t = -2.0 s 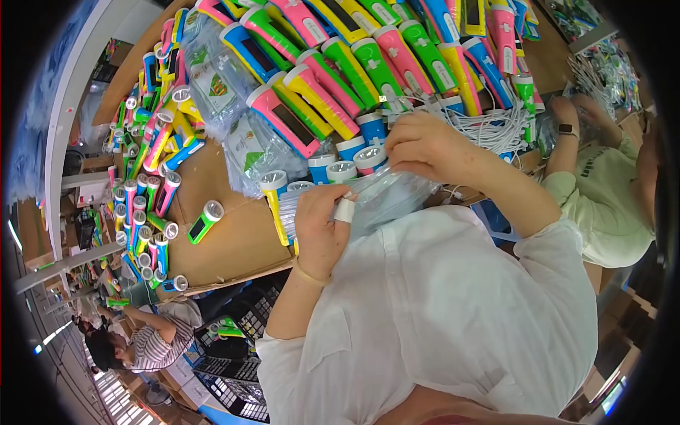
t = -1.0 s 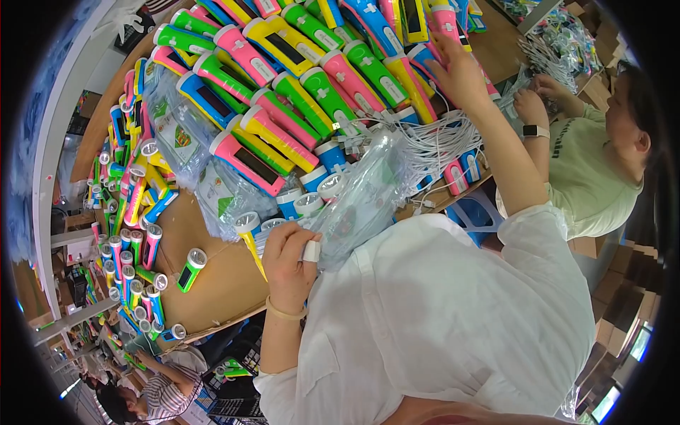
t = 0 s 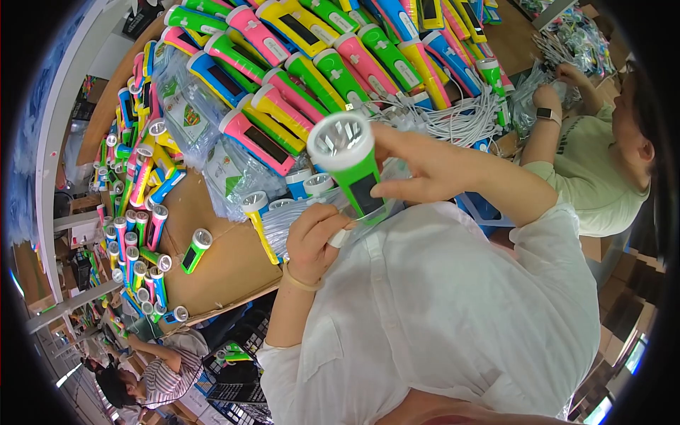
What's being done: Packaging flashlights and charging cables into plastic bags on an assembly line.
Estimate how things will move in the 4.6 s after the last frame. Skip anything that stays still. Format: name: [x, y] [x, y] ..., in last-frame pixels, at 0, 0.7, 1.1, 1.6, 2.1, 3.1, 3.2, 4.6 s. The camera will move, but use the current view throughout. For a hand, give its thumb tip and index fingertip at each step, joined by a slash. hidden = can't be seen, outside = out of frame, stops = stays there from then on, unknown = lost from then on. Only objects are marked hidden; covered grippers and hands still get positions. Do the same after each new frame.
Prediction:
green and pink flashlight: [356, 175] [384, 204] [384, 206] [383, 206] [386, 206] [366, 227] [367, 227] hidden
white charging cable: hidden [449, 121] [452, 113] [450, 75] [430, 29] hidden hidden hidden
clear plastic bag: [372, 207] [385, 194] [385, 195] [386, 194] [387, 195] [361, 233] [362, 233] hidden
stack of clear plastic bags: [324, 204] [370, 182] [372, 182] [372, 183] [369, 187] [311, 215] [311, 213] [369, 180]
left hand: [347, 226]/[348, 218] [341, 216]/[328, 212] [343, 219]/[331, 213] [344, 218]/[333, 212] [346, 221]/[335, 215] [328, 228]/[324, 220] [328, 229]/[324, 220] [331, 201]/[330, 185]
right hand: [376, 194]/[345, 146] [454, 129]/[450, 124] [463, 137]/[455, 128] [454, 75]/[460, 76] [455, 31]/[451, 44] [340, 228]/[344, 213] [340, 228]/[343, 213] outside

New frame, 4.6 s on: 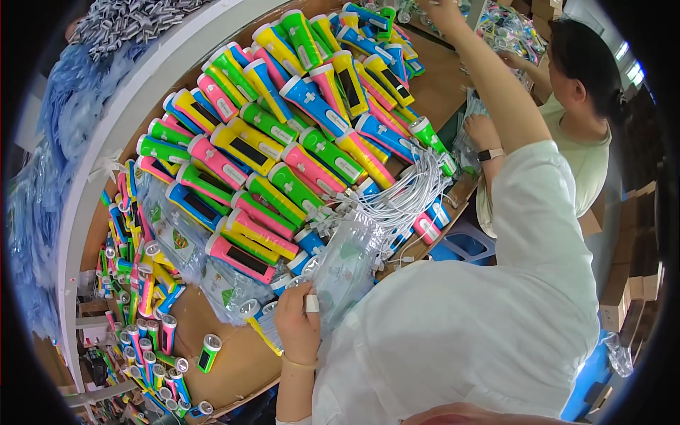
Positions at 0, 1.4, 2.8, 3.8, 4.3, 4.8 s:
pink and blue flashlight: hidden hidden [349, 286] [351, 289] [352, 288] [343, 306]
white charging cable: hidden hidden [372, 182] [359, 149] [380, 231] [327, 294]
clear plastic bag: [346, 266] [343, 286] [348, 277] [350, 280] [351, 281] [338, 302]
stack of clear plastic bags: [340, 271] [331, 291] [333, 272] [333, 276] [333, 278] [312, 298]
left hand: [312, 295]/[308, 282] [316, 313]/[311, 306] [316, 309]/[309, 307] [323, 307]/[312, 306] [323, 308]/[312, 307] [316, 318]/[308, 313]
right hand: [417, 2]/outside [344, 265]/[335, 257] [374, 201]/[371, 194] [393, 128]/[398, 140] [384, 229]/[400, 227] [337, 295]/[339, 284]

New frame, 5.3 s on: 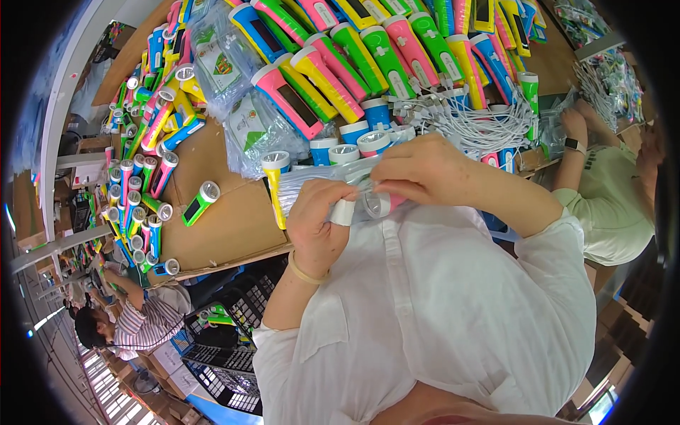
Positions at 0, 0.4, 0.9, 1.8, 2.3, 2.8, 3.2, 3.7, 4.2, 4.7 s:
pink and blue flashlight: [391, 201] [407, 195] [424, 193] hidden hidden hidden hidden hidden hidden hidden
yellow and green flashlight: hidden hidden hidden hidden hidden hidden hidden [537, 86] [556, 83] [403, 160]
clear plastic bag: [382, 200] [397, 186] [410, 191] hidden hidden hidden hidden hidden hidden hidden
clear plastic bag: hidden hidden hidden [389, 156] [393, 190] [384, 197] [398, 195] [417, 172] [415, 173] [398, 192]
stack of clear plastic bags: [353, 174] [376, 176] [401, 135] [384, 160] [385, 193] [370, 199] [385, 194] [406, 166] [401, 166] [354, 177]
left hand: [348, 199]/[348, 190] [356, 178]/[347, 161] [360, 170]/[358, 155] [340, 175]/[342, 164] [358, 180]/[355, 172] [351, 189]/[348, 176] [359, 195]/[358, 182] [369, 217]/[373, 210] [370, 216]/[381, 207] [379, 209]/[377, 198]
right hand: [384, 190]/[384, 178] [439, 168]/[436, 158] [456, 158]/[460, 144] outside [385, 172]/[384, 171] [386, 179]/[362, 176] [379, 191]/[376, 179] [528, 98]/[544, 88] [542, 82]/[557, 77] [417, 179]/[400, 137]

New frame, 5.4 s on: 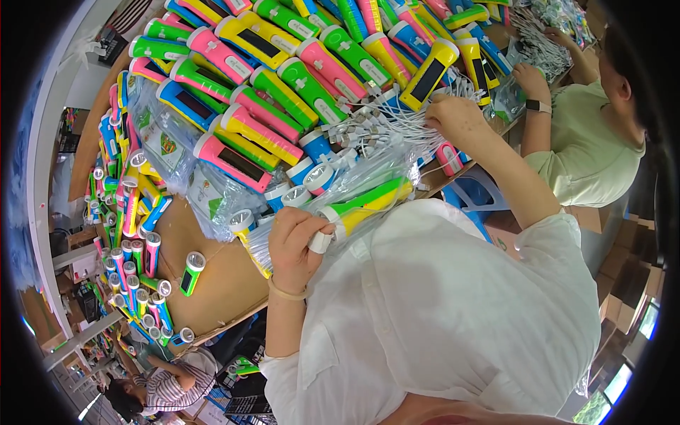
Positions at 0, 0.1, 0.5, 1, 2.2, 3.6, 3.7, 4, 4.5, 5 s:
yellow and green flashlight: [367, 206] [365, 207] [366, 215] [370, 219] [348, 242] outside outside hidden hidden hidden
white charging cable: [429, 115] [426, 114] [448, 64] [407, 143] hidden hidden hidden hidden hidden hidden
clear plastic bag: [368, 198] [366, 198] [367, 204] [369, 210] [345, 244] outside outside hidden hidden hidden
clear plastic bag: hidden hidden hidden hidden hidden [339, 188] [339, 186] [352, 185] [351, 218] [347, 220]
stack of clear plastic bags: [353, 186] [351, 186] [350, 190] [348, 195] [308, 219] [334, 194] [334, 190] [345, 189] [342, 221] [327, 221]
left hand: [332, 228]/[323, 223] [331, 229]/[321, 222] [328, 230]/[322, 222] [335, 245]/[328, 237] [314, 246]/[310, 237] [300, 212]/[292, 206] [301, 214]/[294, 209] [310, 223]/[310, 212] stops
right hand: [431, 122]/[432, 117] [429, 119]/[430, 114] [473, 61]/[476, 78] [421, 127]/[433, 140] [335, 237]/[333, 225] outside outside outside [348, 204]/[345, 199] [345, 210]/[327, 211]

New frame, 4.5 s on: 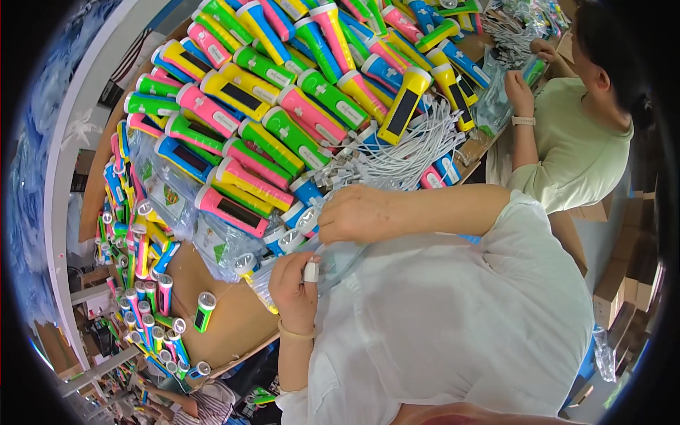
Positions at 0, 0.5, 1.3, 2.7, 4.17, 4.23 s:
yellow and blue flashlight: [405, 106] [405, 106] [408, 101] [353, 236] [342, 253] [344, 252]
white charging cable: hidden hidden hidden [421, 196] [333, 218] [324, 228]
clear plastic bag: [342, 253] [338, 256] [350, 230] [350, 230] [333, 251] [334, 251]
stack of clear plastic bags: [335, 256] [320, 258] [334, 235] [333, 224] [313, 245] [310, 247]
left hand: [311, 262]/[306, 255] [309, 263]/[302, 254] [324, 282]/[328, 270] [325, 262]/[314, 261] [306, 274]/[295, 273] [304, 275]/[292, 276]
right hand: [338, 241]/[335, 236] [335, 246]/[318, 249] [398, 98]/[435, 67] [432, 197]/[431, 191] [363, 223]/[364, 218] [357, 229]/[355, 226]

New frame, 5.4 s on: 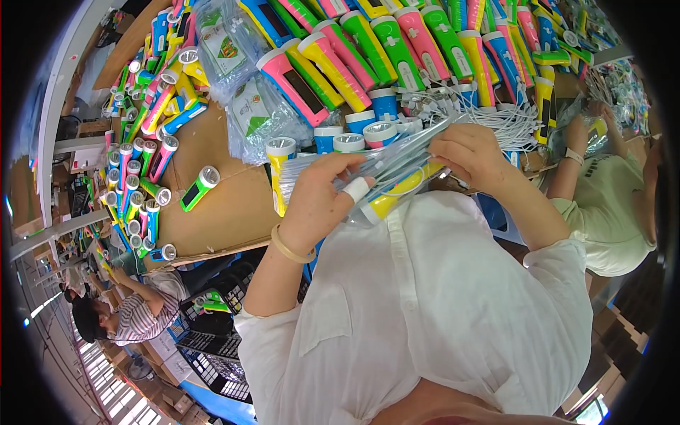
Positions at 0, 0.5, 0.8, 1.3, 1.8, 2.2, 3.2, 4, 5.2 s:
yellow and blue flashlight: [402, 190] [449, 169] [523, 17] hidden hidden hidden hidden hidden hidden
yellow and pink flashlight: [544, 109] [544, 109] [544, 109] [544, 109] [544, 109] [544, 109] [538, 107] [404, 145] [408, 172]
clear plastic bag: [397, 181] [438, 170] [530, 15] hidden hidden hidden hidden hidden hidden
clear plastic bag: hidden hidden [397, 151] [407, 154] [397, 172] [393, 181] [428, 163] [403, 180] [408, 164]
stack of clear plastic bags: [374, 165] [392, 134] [391, 153] [400, 155] [386, 171] [376, 184] [413, 157] [362, 164] [400, 145]
left hand: [366, 181]/[361, 164] [346, 161]/[346, 148] [349, 163]/[351, 152] [358, 167]/[362, 156] [357, 174]/[360, 162] [360, 169]/[358, 159] [370, 212]/[380, 204] [379, 193]/[385, 183] [349, 158]/[345, 152]
right hand: [432, 161]/[433, 150] [493, 120]/[492, 115] [562, 30]/[560, 33] [493, 5]/outside [409, 152]/[410, 145] [395, 163]/[374, 158] [532, 94]/[552, 94] [416, 167]/[405, 120] [505, 94]/[502, 88]

